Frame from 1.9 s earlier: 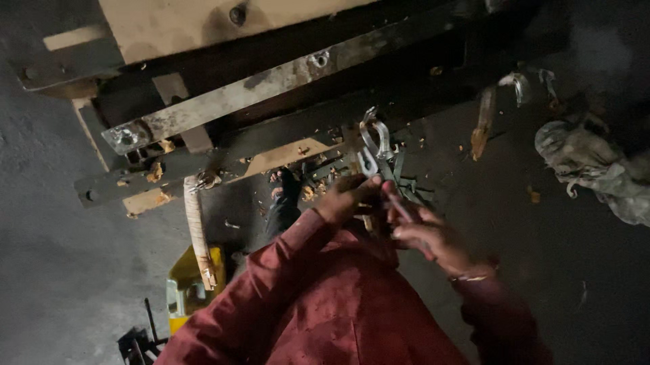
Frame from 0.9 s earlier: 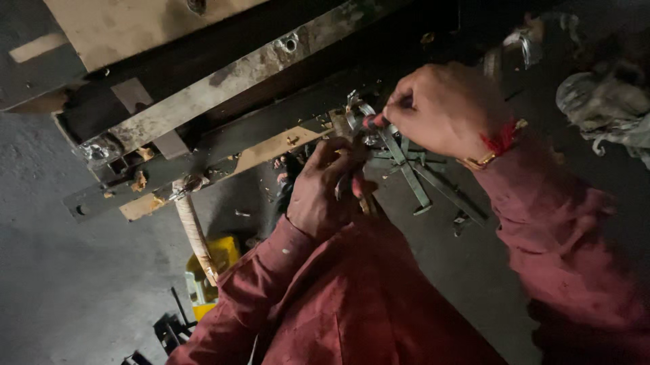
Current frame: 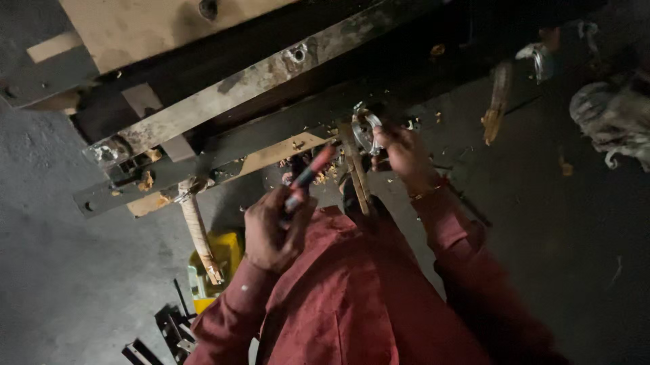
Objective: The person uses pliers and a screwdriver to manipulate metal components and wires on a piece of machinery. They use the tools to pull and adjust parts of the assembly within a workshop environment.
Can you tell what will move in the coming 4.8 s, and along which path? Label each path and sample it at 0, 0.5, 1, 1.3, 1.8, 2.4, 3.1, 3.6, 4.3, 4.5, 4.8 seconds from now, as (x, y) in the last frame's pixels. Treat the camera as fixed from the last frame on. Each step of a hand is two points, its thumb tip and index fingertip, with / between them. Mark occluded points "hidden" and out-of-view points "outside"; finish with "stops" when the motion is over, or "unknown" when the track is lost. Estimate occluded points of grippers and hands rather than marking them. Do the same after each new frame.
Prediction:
red-handled cutting pliers: (303, 180) (329, 156) (339, 140) (345, 131) (350, 130) (354, 130) (354, 134) (352, 133) (345, 132) (343, 132) (338, 136)
bent silver flat wire ends: (367, 129) (368, 129) (366, 124) (371, 123) (373, 124) (374, 124) (372, 128) (372, 127) (358, 125) (356, 123) (348, 123)
left hand: (305, 198)/(298, 204) (351, 157)/(342, 158) (360, 140)/(348, 155) (363, 133)/(364, 141) (365, 132)/(359, 146) (374, 129)/(364, 145) (371, 133)/(361, 137) (368, 137)/(355, 149) (359, 140)/(357, 144) (355, 135)/(352, 142) (354, 135)/(347, 140)
right hand: (379, 129)/(371, 135) (379, 140)/(379, 150) (378, 138)/(373, 148) (380, 136)/(373, 141) (385, 144)/(377, 140) (381, 142)/(372, 144) (377, 149)/(368, 155) (383, 153)/(376, 151) (367, 152)/(369, 148) (367, 150)/(366, 153) (365, 158)/(360, 158)

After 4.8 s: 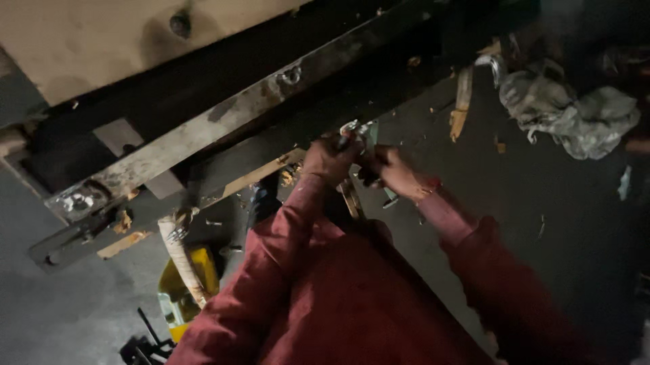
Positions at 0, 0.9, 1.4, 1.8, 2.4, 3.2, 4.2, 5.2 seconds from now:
red-handled cutting pliers: (342, 143) (338, 138) (340, 141) (346, 136) (343, 143) (350, 145) (330, 148) (338, 149)
right hand: (366, 162)/(359, 162) (365, 161)/(358, 161) (367, 156)/(354, 156) (373, 146)/(361, 157) (372, 157)/(369, 156) (384, 103)/(374, 115) (376, 116)/(373, 130) (371, 160)/(373, 160)

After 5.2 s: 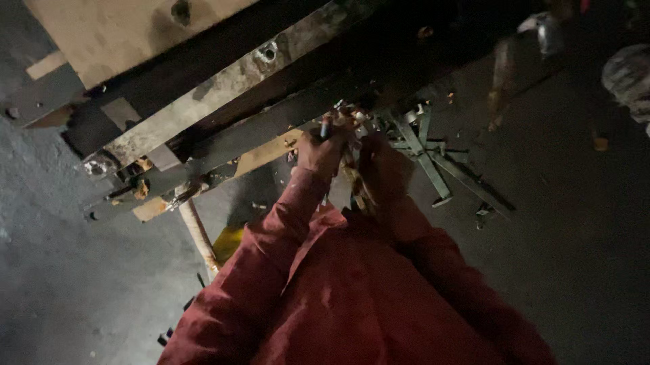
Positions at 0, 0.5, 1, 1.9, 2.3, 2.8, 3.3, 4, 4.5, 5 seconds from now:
red-handled cutting pliers: (324, 131) (309, 149) (321, 206) (341, 122) (330, 124) (324, 125) (315, 112) (305, 119) (300, 121) (349, 154)
left hand: (339, 129)/(344, 137) (332, 144)/(339, 150) (351, 213)/(338, 223) (339, 122)/(332, 140) (348, 143)/(335, 154) (353, 163)/(343, 173) (368, 176)/(347, 185) (367, 172)/(358, 172) (385, 184)/(381, 174) (392, 216)/(394, 198)
right hand: (365, 143)/(371, 144) (380, 164)/(390, 138) (387, 179)/(373, 165) (379, 64)/(376, 75) (344, 46)/(345, 55) (318, 69)/(328, 79) (340, 89)/(355, 96) (311, 93)/(329, 103) (284, 112)/(299, 108) (436, 126)/(426, 124)

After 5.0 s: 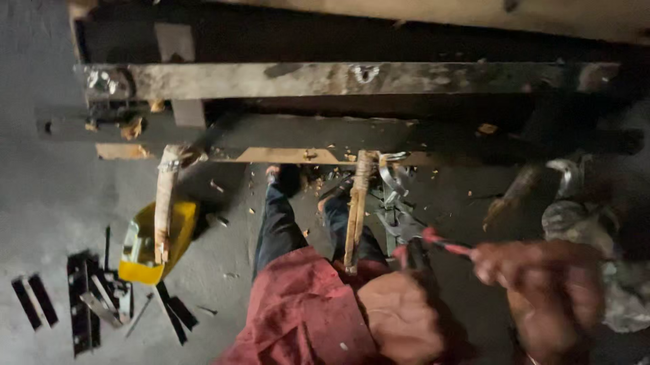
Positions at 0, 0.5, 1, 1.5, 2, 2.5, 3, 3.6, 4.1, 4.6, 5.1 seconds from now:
red-handled cutting pliers: (416, 241) (421, 259) (419, 264) (385, 237) (376, 228) (368, 218) (369, 211) (371, 208) (368, 201) (368, 194) (352, 189)
left hand: (442, 332)/(450, 314) (414, 330)/(437, 318) (386, 311)/(409, 289) (400, 247)/(390, 226) (393, 227)/(380, 223) (379, 212)/(375, 203) (378, 218)/(377, 209) (384, 204)/(388, 218) (369, 198)/(371, 204) (368, 213)/(376, 203) (359, 210)/(353, 205)
right hand: (528, 278)/(513, 264) (439, 333)/(432, 270) (410, 331)/(428, 273) (357, 285)/(371, 242) (353, 263)/(376, 227) (342, 250)/(359, 229) (333, 242)/(362, 214) (328, 235)/(355, 215) (318, 233)/(327, 217) (320, 222)/(357, 200) (298, 209)/(319, 199)

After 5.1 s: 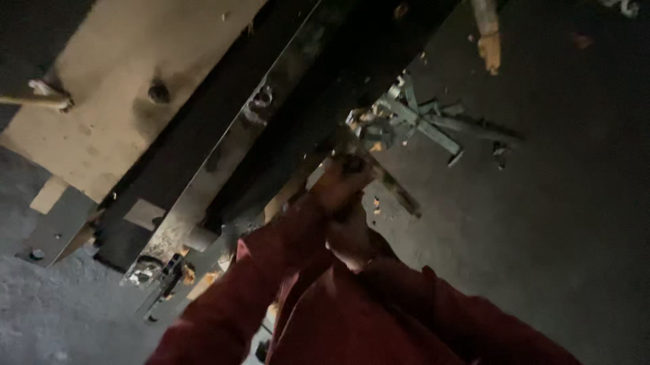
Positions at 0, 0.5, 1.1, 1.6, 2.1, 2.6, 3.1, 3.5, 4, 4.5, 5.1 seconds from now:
red-handled cutting pliers: (352, 164) (349, 169) (340, 162) (341, 170) (345, 170) (338, 173) (336, 172) (360, 214) (385, 179) (381, 173) (368, 160)
left hand: (369, 176)/(366, 174) (351, 186)/(348, 183) (358, 180)/(350, 172) (361, 191)/(349, 174) (355, 194)/(341, 165) (341, 193)/(338, 182) (355, 193)/(347, 175) (366, 197)/(376, 202) (367, 182)/(374, 181) (363, 168)/(380, 167) (360, 154)/(357, 104)
right hand: (326, 215)/(338, 192) (311, 221)/(324, 211) (322, 204)/(317, 199) (326, 221)/(323, 217) (325, 217)/(323, 218) (302, 219)/(304, 218) (311, 231)/(315, 224) (366, 252)/(359, 229) (429, 201)/(416, 173) (384, 143)/(383, 138) (365, 133)/(375, 135)

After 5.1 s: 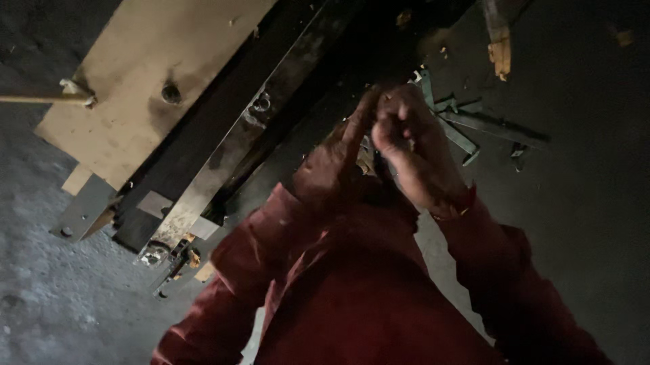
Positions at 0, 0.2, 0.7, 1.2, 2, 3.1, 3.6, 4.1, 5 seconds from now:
red-handled cutting pliers: (374, 152) (382, 166) (369, 176) (416, 179) (412, 176) (403, 168) (397, 164) (397, 166) (447, 183)
left hand: (369, 147)/(366, 98) (387, 139)/(387, 92) (378, 152)/(380, 146) (403, 168)/(397, 175) (398, 168)/(400, 165) (372, 166)/(396, 148) (380, 211)/(389, 137) (376, 215)/(375, 149) (469, 297)/(457, 277)
right hand: (369, 124)/(380, 127) (377, 137)/(389, 126) (337, 244)/(359, 232) (375, 261)/(371, 252) (353, 259)/(367, 261) (351, 236)/(351, 242) (346, 230)/(352, 223) (350, 225)/(362, 219) (441, 211)/(432, 182)

